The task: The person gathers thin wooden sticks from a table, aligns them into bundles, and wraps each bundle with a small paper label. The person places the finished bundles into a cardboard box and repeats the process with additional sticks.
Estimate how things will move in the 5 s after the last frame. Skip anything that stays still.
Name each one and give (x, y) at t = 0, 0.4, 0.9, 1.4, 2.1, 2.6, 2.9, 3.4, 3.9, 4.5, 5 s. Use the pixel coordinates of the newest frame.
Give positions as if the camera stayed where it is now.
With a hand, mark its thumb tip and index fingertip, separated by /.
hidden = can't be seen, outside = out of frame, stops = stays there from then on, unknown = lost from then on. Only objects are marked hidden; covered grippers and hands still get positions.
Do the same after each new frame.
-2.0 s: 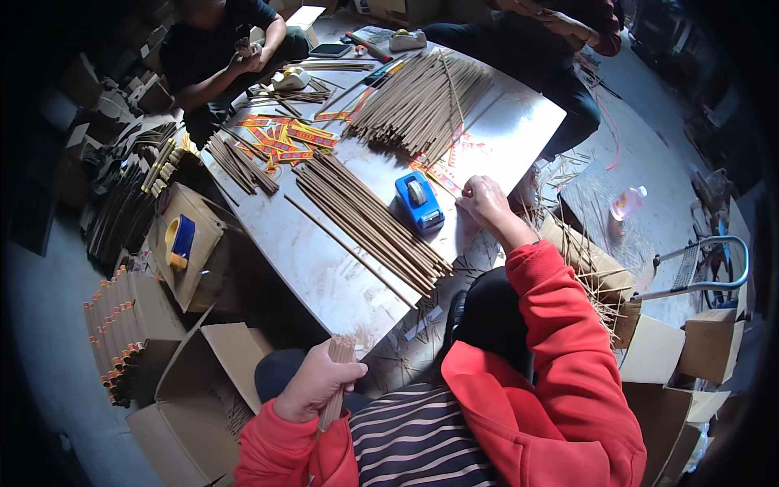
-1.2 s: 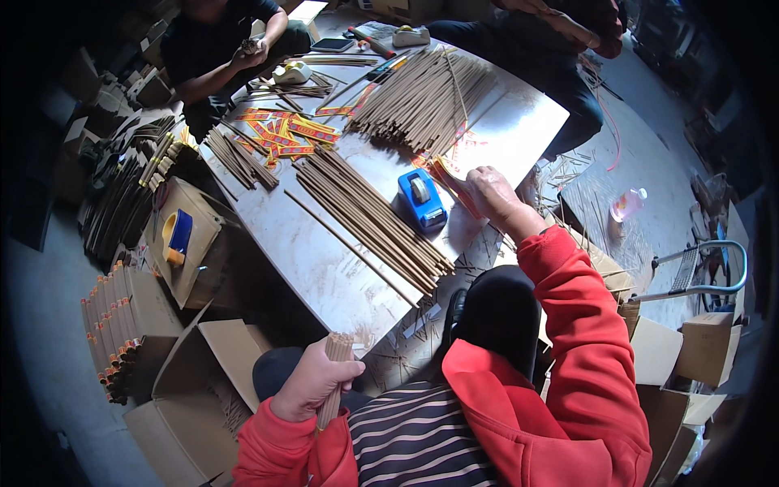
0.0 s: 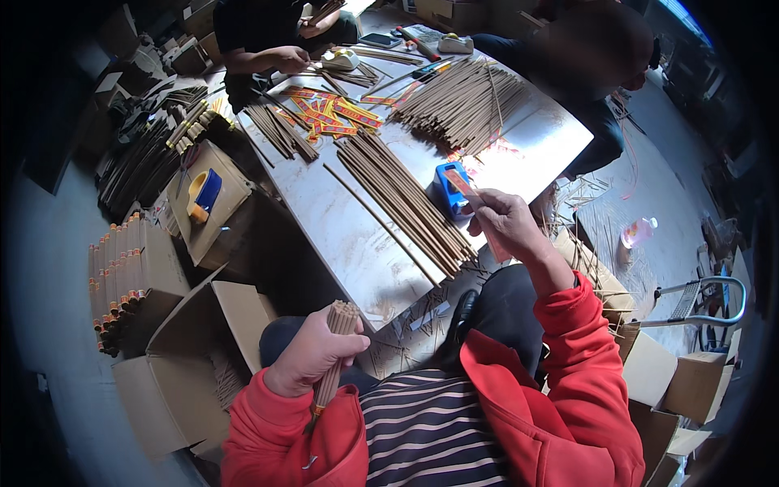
bundle of thin brown sticks: (332, 359) (318, 371) (323, 377) (339, 376) (342, 377) (342, 386) (344, 386) (348, 387) (348, 371) (361, 365) (368, 389)
red and yellow paper label: (475, 205) (345, 353) (340, 386) (324, 373) (336, 373) (339, 375) (344, 377) (347, 379) (350, 364) (345, 375) (350, 396)
left hand: (368, 341)/(359, 331) (354, 357)/(349, 338) (359, 358)/(348, 335) (375, 355)/(375, 334) (375, 363)/(378, 334) (348, 339)/(374, 343) (345, 341)/(374, 345) (347, 346)/(380, 340) (353, 340)/(367, 318) (362, 353)/(358, 308) (366, 364)/(358, 305)
right hand: (473, 203)/(462, 201) (382, 357)/(361, 331) (381, 343)/(378, 342) (359, 347)/(376, 350) (367, 351)/(380, 347) (366, 356)/(379, 353) (367, 358)/(385, 355) (371, 361)/(390, 361) (371, 353)/(388, 341) (377, 361)/(385, 358) (393, 376)/(386, 357)

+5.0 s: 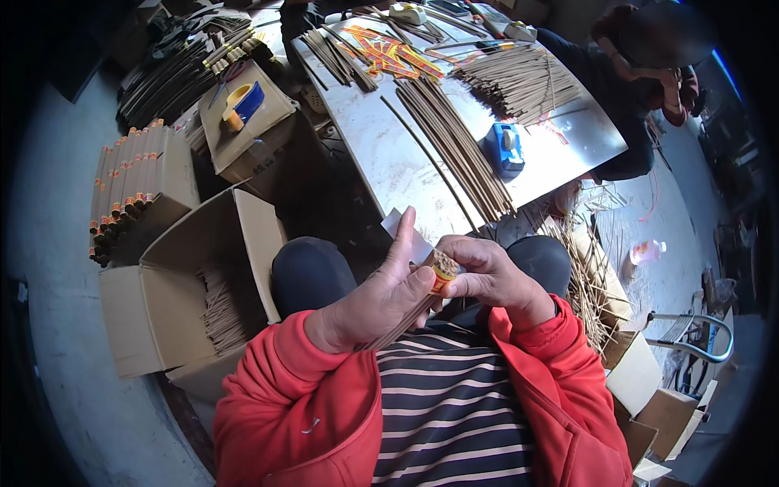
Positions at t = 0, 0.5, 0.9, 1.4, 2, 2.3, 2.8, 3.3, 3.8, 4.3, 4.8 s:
bundle of thin brown sticks: (411, 307) (414, 313) (417, 311) (405, 305) (412, 279) (433, 289) (450, 299) (437, 294) (436, 297) (433, 302) (411, 311)
red and yellow paper label: (438, 278) (443, 285) (446, 284) (439, 274) (438, 259) (445, 263) (446, 265) (469, 303) (471, 311) (472, 312) (445, 279)
left hand: (429, 269)/(412, 220) (436, 272)/(424, 231) (441, 271)/(451, 241) (426, 261)/(414, 228) (436, 260)/(394, 216) (465, 284)/(414, 219) (473, 298)/(431, 230) (465, 294)/(430, 235) (458, 301)/(444, 239) (457, 305)/(445, 237) (422, 283)/(435, 231)
right hand: (444, 294)/(434, 276) (453, 314)/(446, 280) (456, 313)/(427, 273) (437, 300)/(453, 274) (438, 280)/(450, 272) (461, 299)/(453, 283) (475, 319)/(456, 283) (475, 303)/(450, 274) (475, 303)/(443, 286) (479, 303)/(447, 286) (454, 301)/(421, 286)

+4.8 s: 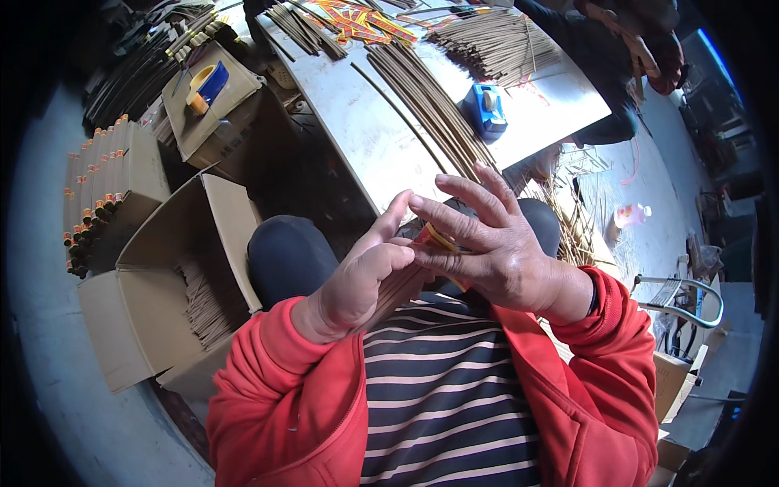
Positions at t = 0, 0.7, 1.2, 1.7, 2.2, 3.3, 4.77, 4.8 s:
bundle of thin brown sticks: (400, 285) (391, 294) (380, 278) (384, 279) (380, 281) (386, 254) (413, 277) (413, 278)
red and yellow paper label: (435, 247) (426, 249) (411, 248) (404, 244) (407, 242) (419, 231) (422, 251) (421, 251)
left hand: (410, 253)/(419, 196) (412, 244)/(430, 256) (386, 223)/(410, 233) (395, 240)/(420, 231) (391, 231)/(398, 199) (413, 238)/(364, 182) (446, 264)/(426, 214) (444, 264)/(426, 215)
right hand: (446, 271)/(410, 258) (428, 279)/(400, 275) (424, 262)/(416, 211) (407, 258)/(410, 216) (410, 263)/(410, 205) (423, 248)/(421, 234) (449, 275)/(433, 254) (450, 276)/(433, 254)

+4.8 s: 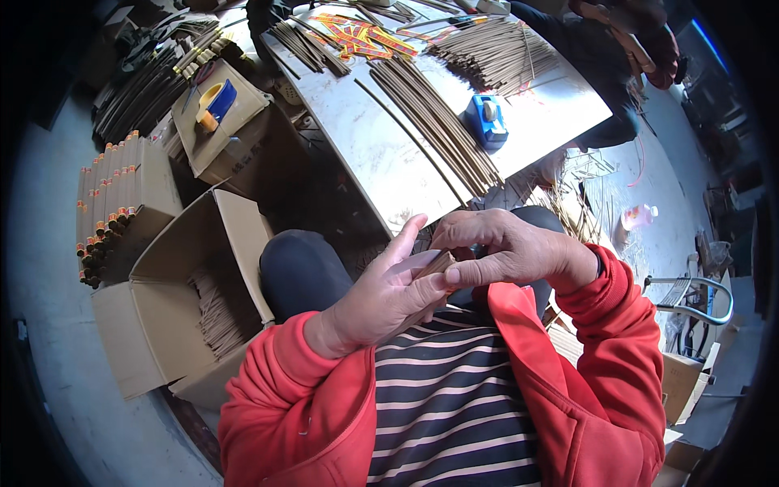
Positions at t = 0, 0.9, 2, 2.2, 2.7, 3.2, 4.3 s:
bundle of thin brown sticks: (416, 286) (413, 302) (393, 286) (399, 288) (399, 292) (400, 280) (402, 282)
red and yellow paper label: (424, 261) (442, 305) (422, 260) (414, 250) (411, 262) (428, 249) (420, 248)
left hand: (444, 272)/(428, 226) (436, 281)/(432, 224) (414, 251)/(383, 201) (416, 250)/(411, 231) (399, 253)/(414, 242) (416, 235)/(409, 213) (412, 236)/(417, 227)
right hand: (451, 283)/(435, 262) (454, 290)/(439, 284) (426, 291)/(440, 246) (423, 263)/(430, 256) (427, 264)/(432, 255) (447, 266)/(443, 241) (434, 258)/(438, 250)

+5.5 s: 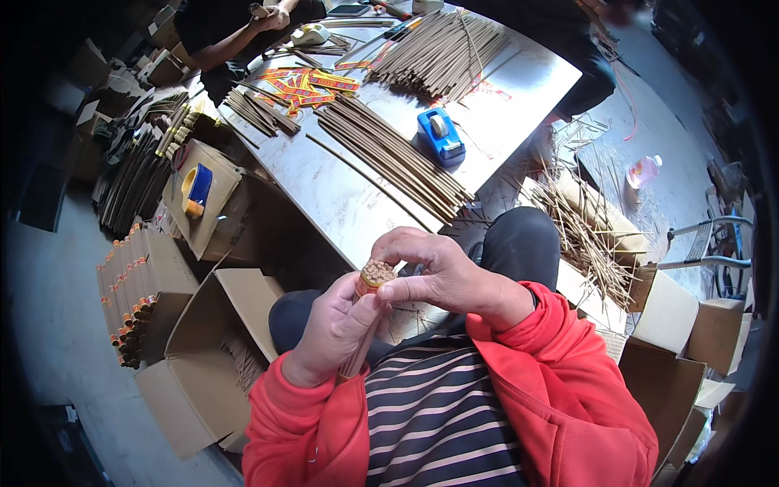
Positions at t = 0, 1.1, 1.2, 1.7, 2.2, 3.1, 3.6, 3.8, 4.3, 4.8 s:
bundle of thin brown sticks: (364, 321) (355, 310) (353, 312) (342, 316) (344, 313) (350, 311) (347, 320) (344, 327) (342, 332) (337, 338)
red and yellow paper label: (371, 286) (366, 272) (365, 272) (351, 271) (353, 272) (362, 275) (360, 280) (356, 282) (354, 295) (352, 300)
left hand: (375, 295)/(388, 281) (366, 276)/(379, 269) (363, 277)/(378, 271) (352, 274)/(362, 269) (362, 283)/(367, 264) (373, 286)/(375, 262) (369, 296)/(377, 271) (365, 297)/(377, 279) (344, 311)/(377, 295) (325, 296)/(375, 305)
right hand: (384, 290)/(377, 266) (457, 148)/(459, 154) (456, 147)/(457, 154) (458, 140)/(461, 146) (367, 289)/(372, 280) (379, 281)/(390, 275) (375, 286)/(390, 263) (372, 291)/(383, 262) (371, 309)/(363, 264) (375, 308)/(364, 266)

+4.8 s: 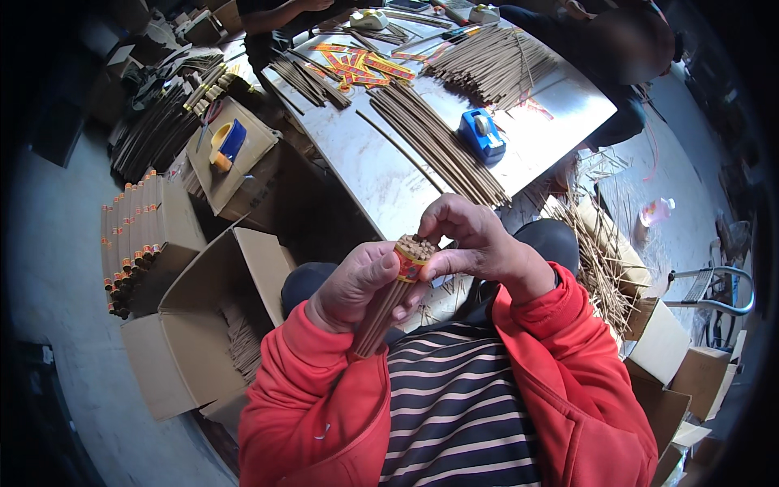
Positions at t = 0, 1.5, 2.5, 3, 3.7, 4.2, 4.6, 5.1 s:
bundle of thin brown sticks: (388, 301) (302, 157) (342, 175) (364, 238) (384, 239) (353, 177) (386, 182) (413, 251)
red and yellow paper label: (410, 264) (135, 155) (380, 296) (474, 339) (466, 350) hidden hidden hidden
left hand: (388, 254)/(428, 274) (167, 133)/(203, 119) (384, 179)/(323, 101) (300, 136)/(280, 99) (323, 242)/(317, 115) (402, 150)/(370, 143) (461, 172)/(426, 165) (436, 261)/(424, 209)
right hand: (430, 276)/(423, 235) (383, 281)/(372, 238) (365, 236)/(366, 199) (369, 268)/(374, 245) (367, 264)/(366, 228) (343, 221)/(338, 162) (333, 263)/(326, 212) (393, 258)/(412, 213)

